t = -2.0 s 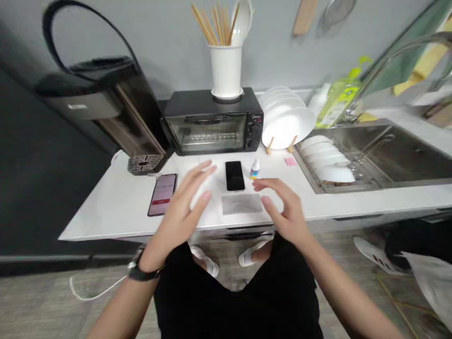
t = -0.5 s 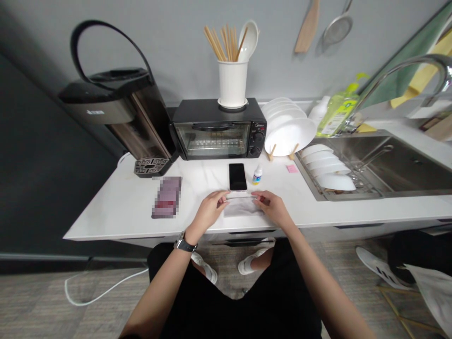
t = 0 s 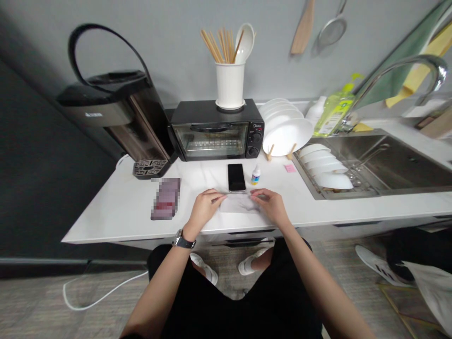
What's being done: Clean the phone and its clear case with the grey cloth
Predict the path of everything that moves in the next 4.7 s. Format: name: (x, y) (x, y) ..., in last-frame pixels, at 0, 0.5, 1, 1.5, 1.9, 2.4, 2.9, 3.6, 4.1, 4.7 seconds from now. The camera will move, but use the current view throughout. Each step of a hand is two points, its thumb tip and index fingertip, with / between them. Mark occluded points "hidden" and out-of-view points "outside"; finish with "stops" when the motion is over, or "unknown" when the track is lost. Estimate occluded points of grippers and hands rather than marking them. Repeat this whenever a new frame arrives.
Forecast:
grey cleaning cloth: (238, 201) (237, 212) (237, 213) (237, 210) (239, 206) stops
small spray bottle: (256, 176) (256, 176) (256, 176) (256, 176) (256, 176) (256, 176) (256, 176) (249, 222) (284, 228) (266, 224)
clear bottle cap: (257, 169) (257, 169) (257, 169) (257, 169) (257, 169) (257, 169) (257, 169) (240, 217) (228, 209) (216, 200)
left hand: (226, 196)/(228, 198) (221, 229)/(228, 224) (228, 221)/(232, 202) (234, 217)/(235, 193) (229, 223)/(233, 200) (230, 219)/(232, 195) (228, 218)/(231, 198) (243, 215)/(237, 216) (210, 220)/(205, 228) (223, 201)/(221, 201)
right hand: (252, 195)/(252, 197) (253, 230)/(253, 230) (243, 219)/(242, 198) (240, 214)/(240, 191) (245, 220)/(242, 196) (244, 219)/(243, 194) (257, 182)/(261, 172) (238, 226)/(240, 218) (271, 232)/(272, 230) (261, 225)/(257, 207)

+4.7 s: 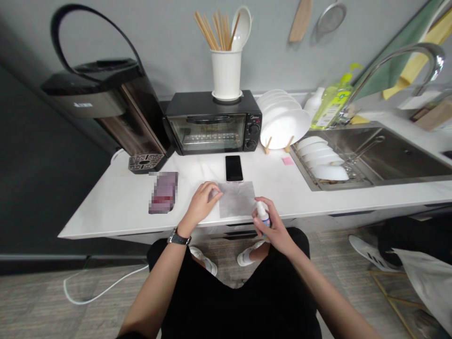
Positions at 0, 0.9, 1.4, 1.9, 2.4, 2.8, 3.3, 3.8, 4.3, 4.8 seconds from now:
small spray bottle: (263, 215) hidden hidden hidden (272, 162) (269, 157) stops
clear bottle cap: (214, 193) (213, 193) (211, 195) (245, 174) (276, 156) (270, 150) stops
left hand: (221, 194)/(219, 194) (220, 194)/(218, 194) (223, 198)/(221, 195) (253, 225)/(246, 220) (230, 174)/(224, 170) (243, 168)/(227, 162) (227, 173)/(226, 158) (232, 175)/(230, 159) (233, 177)/(232, 160) (232, 173)/(229, 152)
right hand: (258, 216)/(254, 199) (257, 193)/(238, 186) (251, 202)/(240, 192) (246, 227)/(234, 214) (264, 166)/(275, 148) (263, 161)/(279, 145) (235, 158)/(230, 159) (241, 151)/(233, 157) stops

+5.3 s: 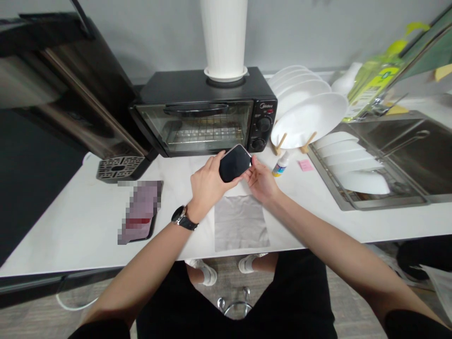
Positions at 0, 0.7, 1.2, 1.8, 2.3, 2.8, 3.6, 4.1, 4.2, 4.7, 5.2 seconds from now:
grey cleaning cloth: (240, 222) (240, 222) (240, 222) (240, 222) (240, 222) (240, 222) (238, 222) (254, 204) (247, 208) (224, 226) (249, 209)
black smartphone: (234, 164) (234, 164) (232, 163) (213, 149) (231, 177) (232, 176) (225, 182) stops
clear phone case: (234, 164) (234, 164) (240, 172) (241, 192) (237, 189) (232, 189) (208, 223) (235, 223) (229, 226) (239, 220) (235, 224)
left hand: (238, 177)/(224, 152) (237, 179)/(230, 149) (242, 179)/(231, 149) (221, 164)/(208, 134) (233, 187)/(238, 172) (232, 186)/(238, 169) (210, 232)/(204, 202) (240, 240)/(232, 197) (235, 239)/(227, 198) (229, 236)/(220, 197) (233, 238)/(224, 197)
right hand: (249, 154)/(245, 161) (246, 156)/(244, 159) (248, 158)/(245, 149) (250, 163)/(246, 165) (245, 166)/(240, 167) (243, 164)/(239, 164) (253, 218)/(250, 211) (260, 217)/(254, 211) (251, 222)/(247, 213) (215, 262)/(215, 223) (232, 237)/(237, 211)

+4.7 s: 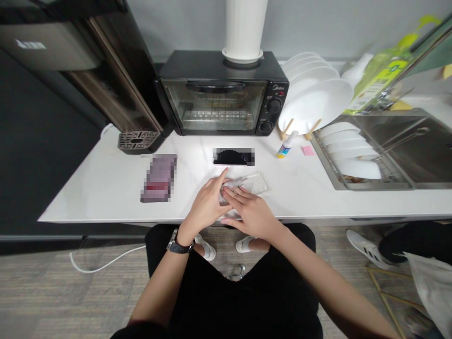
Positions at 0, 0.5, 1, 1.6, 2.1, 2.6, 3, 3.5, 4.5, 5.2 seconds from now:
grey cleaning cloth: (231, 195) (253, 182) (258, 186) (241, 186) (265, 179) (235, 193) (264, 182) (235, 191) (235, 191) (247, 184)
right hand: (223, 221)/(223, 192) (237, 203)/(243, 184) (255, 206)/(249, 195) (234, 207)/(229, 193) (252, 202)/(255, 184) (225, 218)/(224, 200) (253, 204)/(253, 188) (217, 223)/(224, 196) (223, 222)/(227, 199) (221, 213)/(234, 187)

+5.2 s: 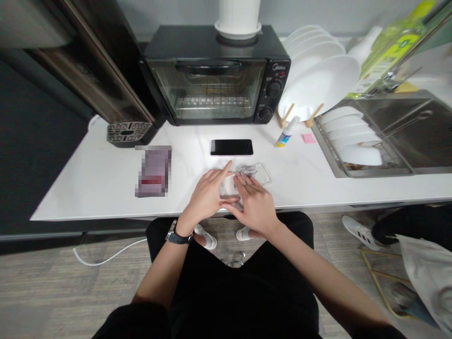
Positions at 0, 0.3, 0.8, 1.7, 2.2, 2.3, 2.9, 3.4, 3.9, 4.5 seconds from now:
grey cleaning cloth: (246, 174) (235, 185) (265, 173) (234, 185) (262, 169) (247, 170) (239, 170) (239, 168) (241, 158) (248, 155)
clear phone case: (245, 181) (248, 181) (245, 181) (248, 182) (243, 177) (240, 177) (254, 162) (250, 164) (236, 169) (238, 166)
left hand: (236, 197)/(233, 160) (235, 197)/(233, 161) (237, 198)/(235, 160) (238, 198)/(236, 162) (238, 191)/(243, 160) (239, 188)/(247, 156) (241, 185)/(245, 164) (237, 184)/(239, 155) (232, 179)/(237, 149) (232, 181)/(238, 155)
right hand: (220, 205)/(233, 178) (228, 212)/(227, 192) (257, 197)/(258, 179) (237, 207)/(230, 196) (264, 193)/(256, 179) (249, 195)/(239, 177) (243, 198)/(234, 185) (249, 194)/(238, 180) (247, 189)/(236, 168) (256, 178)/(250, 170)

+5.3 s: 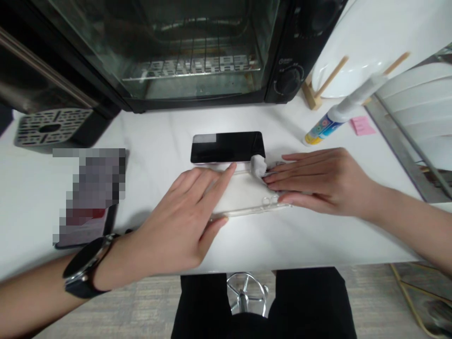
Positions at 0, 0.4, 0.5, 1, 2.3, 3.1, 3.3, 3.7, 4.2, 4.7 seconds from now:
grey cleaning cloth: (260, 171) (247, 188) (243, 202) (264, 162) (237, 193) (234, 197) (253, 186) (245, 170) (258, 184) (245, 201)
clear phone case: (240, 194) (252, 204) (259, 205) (237, 186) (255, 189) (253, 194) (237, 194) (233, 190) (239, 199) (264, 203)
left hand: (227, 216)/(244, 166) (239, 229)/(248, 171) (242, 231)/(251, 173) (224, 208)/(235, 159) (236, 221)/(241, 162) (237, 226)/(243, 161) (231, 218)/(235, 158) (233, 217)/(237, 157) (226, 221)/(238, 170) (246, 243)/(251, 181)
right hand: (281, 207)/(262, 190) (271, 263)/(238, 209) (274, 283)/(235, 223) (277, 204)/(264, 182) (264, 259)/(230, 218) (259, 256)/(224, 225) (280, 227)/(253, 215) (263, 237)/(234, 191) (280, 228)/(257, 211) (263, 275)/(228, 225)

